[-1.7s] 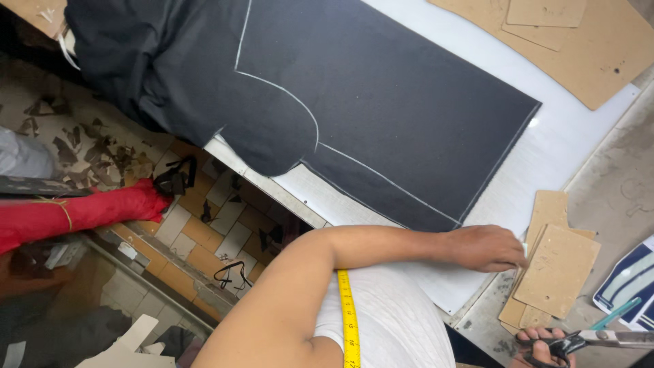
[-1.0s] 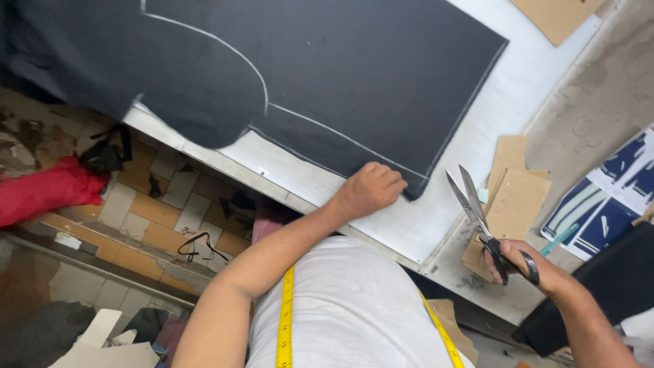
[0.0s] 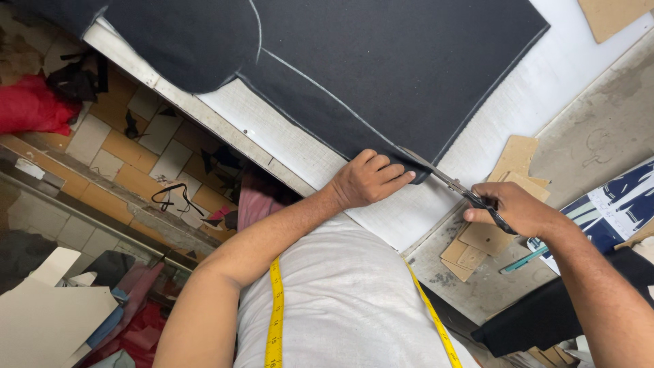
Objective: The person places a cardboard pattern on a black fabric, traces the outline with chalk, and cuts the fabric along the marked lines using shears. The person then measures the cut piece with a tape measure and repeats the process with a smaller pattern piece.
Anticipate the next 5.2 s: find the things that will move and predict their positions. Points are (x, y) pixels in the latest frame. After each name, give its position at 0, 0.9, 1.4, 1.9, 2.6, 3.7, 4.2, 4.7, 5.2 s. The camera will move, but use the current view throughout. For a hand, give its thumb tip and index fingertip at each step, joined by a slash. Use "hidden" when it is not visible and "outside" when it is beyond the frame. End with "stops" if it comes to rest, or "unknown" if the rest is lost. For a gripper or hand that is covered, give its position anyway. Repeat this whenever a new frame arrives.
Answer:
black-handled tailor's shears: (460, 189) (454, 176) (442, 164) (444, 166) (420, 149) (391, 119) (375, 101) (359, 83) (359, 79)
large black fabric: (296, 61) (310, 65) (301, 65) (293, 61) (282, 57) (274, 46) (270, 43) (270, 44) (262, 38)
right hand: (461, 215)/(476, 214) (463, 197)/(473, 199) (446, 185)/(458, 187) (445, 187)/(469, 197) (422, 170)/(442, 182) (392, 136)/(416, 151) (377, 126)/(405, 134) (358, 103)/(389, 114) (362, 103)/(392, 113)

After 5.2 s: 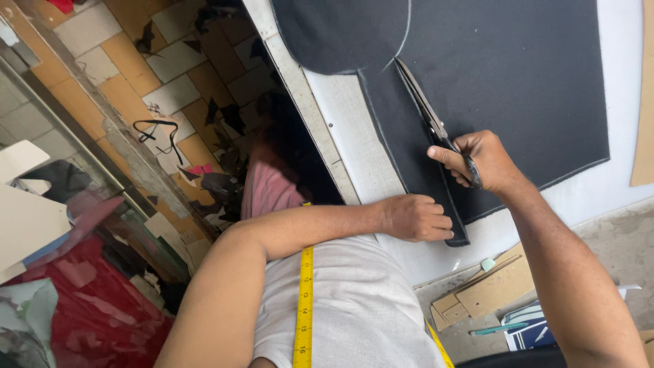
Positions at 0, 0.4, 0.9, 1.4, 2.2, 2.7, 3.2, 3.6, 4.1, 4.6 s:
black-handled tailor's shears: (438, 130) (431, 187) (390, 170) (384, 152) (416, 161) (423, 138) (431, 136) (442, 124) (439, 100) (434, 76)
large black fabric: (450, 87) (436, 61) (390, 35) (364, 15) (369, 16) (369, 13) (369, 16) (378, 22) (379, 23) (373, 18)
left hand: (443, 231)/(446, 231) (306, 55)/(289, 18) (383, 119)/(395, 106) (379, 128)/(394, 118) (380, 130)/(394, 124) (382, 128)/(393, 122) (381, 129)/(393, 124) (379, 131)/(393, 125) stops
right hand: (433, 151)/(455, 171) (448, 200)/(433, 223) (401, 178)/(371, 197) (388, 162)/(361, 179) (410, 173)/(408, 199) (424, 146)/(409, 172) (421, 151)/(431, 176) (444, 136)/(441, 161) (432, 125)/(449, 144) (432, 97)/(444, 123)

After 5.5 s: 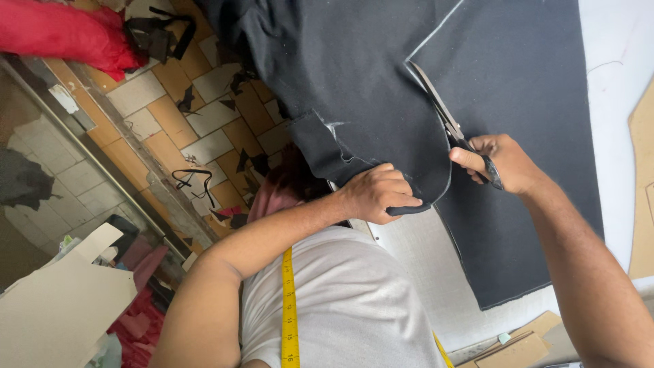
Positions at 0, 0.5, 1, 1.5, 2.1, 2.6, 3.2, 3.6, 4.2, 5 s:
black-handled tailor's shears: (455, 132) (453, 131) (451, 128) (467, 172) (398, 198) (400, 129) (395, 122) (423, 102) (437, 93) (444, 80)
large black fabric: (409, 102) (408, 100) (403, 98) (421, 47) (448, 9) outside outside outside outside outside
left hand: (406, 207)/(417, 204) (407, 207)/(416, 204) (409, 205)/(418, 202) (318, 35)/(316, 15) (390, 79)/(415, 60) (403, 109)/(429, 94) (391, 109)/(416, 93) (383, 111)/(409, 95) (383, 108)/(409, 93) (385, 98)/(410, 84)
right hand: (447, 153)/(470, 170) (445, 154)/(473, 170) (445, 150)/(471, 166) (467, 184)/(470, 208) (399, 209)/(382, 226) (402, 138)/(363, 150) (382, 127)/(355, 148) (418, 109)/(377, 125) (430, 97)/(393, 119) (433, 80)/(405, 104)

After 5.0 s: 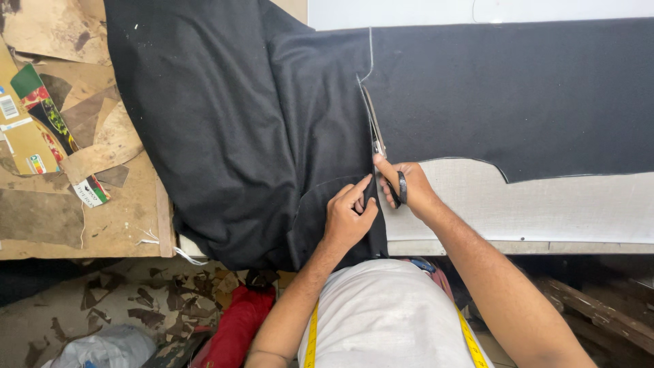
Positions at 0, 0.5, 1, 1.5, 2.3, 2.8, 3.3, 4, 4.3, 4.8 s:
black-handled tailor's shears: (379, 149) (375, 147) (329, 108) (322, 102) (321, 104) (321, 108) (317, 113) (326, 121) (334, 127) (352, 99)
large black fabric: (276, 128) (272, 115) (237, 100) (210, 92) (194, 92) (190, 91) (203, 99) (192, 102) (184, 101) (187, 100)
left hand: (372, 200)/(371, 176) (302, 168)/(299, 142) (247, 146)/(259, 116) (266, 110)/(263, 79) (322, 38)/(304, 39) (322, 39)/(303, 38) (320, 99)/(332, 74) (317, 95)/(324, 74) (319, 90)/(325, 71) (322, 88)/(322, 78)
right hand: (376, 158)/(384, 186) (373, 154)/(373, 186) (331, 114)/(304, 147) (325, 109)/(293, 134) (322, 116)/(293, 142) (327, 119)/(297, 146) (326, 124)/(290, 146) (321, 125)/(306, 154) (328, 130)/(324, 159) (357, 104)/(346, 142)

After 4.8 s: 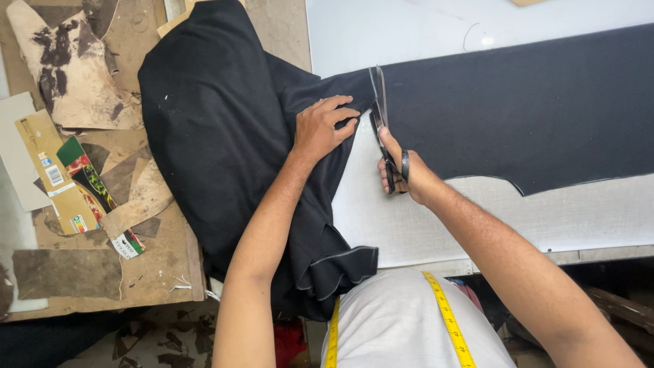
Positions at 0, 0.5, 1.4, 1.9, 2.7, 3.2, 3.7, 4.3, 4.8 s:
black-handled tailor's shears: (382, 128) (381, 126) (368, 104) (393, 180) (383, 151) (391, 170) (438, 209) (442, 214) (432, 211)
large black fabric: (245, 143) (244, 145) (234, 150) (232, 158) (274, 168) stops
black fabric garment panel: hidden hidden hidden (540, 120) (524, 112) (528, 121) (547, 118) (550, 133) (544, 128)
left hand: (355, 121)/(354, 114) (354, 121)/(352, 115) (346, 122)/(344, 116) (326, 111)/(327, 101) (372, 69)/(365, 69) (379, 77)/(367, 62) (403, 124)/(404, 117) (398, 163)/(401, 151) (405, 167)/(402, 166)
right hand: (386, 131)/(381, 167) (380, 130)/(383, 161) (369, 96)/(365, 134) (387, 188)/(400, 210) (396, 134)/(383, 172) (406, 158)/(389, 197) (449, 220)/(441, 245) (449, 217)/(450, 243) (429, 220)/(443, 245)

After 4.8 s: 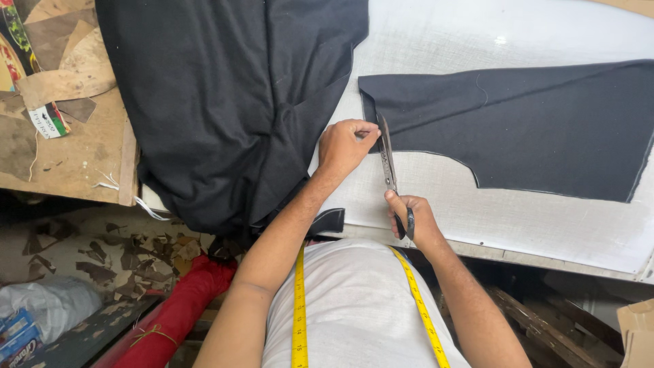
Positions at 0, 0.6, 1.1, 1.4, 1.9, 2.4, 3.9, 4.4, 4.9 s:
black-handled tailor's shears: (391, 184) (399, 192) (517, 232) (619, 230) outside (581, 276) (605, 235) (614, 204) (612, 201)
black fabric garment panel: (516, 128) (519, 134) (537, 128) (498, 106) (524, 97) (524, 97) (527, 87) (536, 82) (533, 79)
left hand: (378, 133)/(374, 131) (375, 131)/(374, 126) (396, 127)/(399, 118) (377, 4)/(369, 9) (379, 73)/(371, 44) (590, 186)/(589, 187) (608, 191)/(614, 186) (618, 188)/(623, 184) (617, 186)/(622, 181)
right hand: (386, 192)/(392, 220) (388, 206)/(404, 228) (500, 247)/(504, 263) (595, 233)/(590, 251) (640, 202)/(643, 224) (599, 287)/(567, 301) (602, 239)/(593, 264) (612, 206)/(601, 234) (612, 208)/(601, 234)

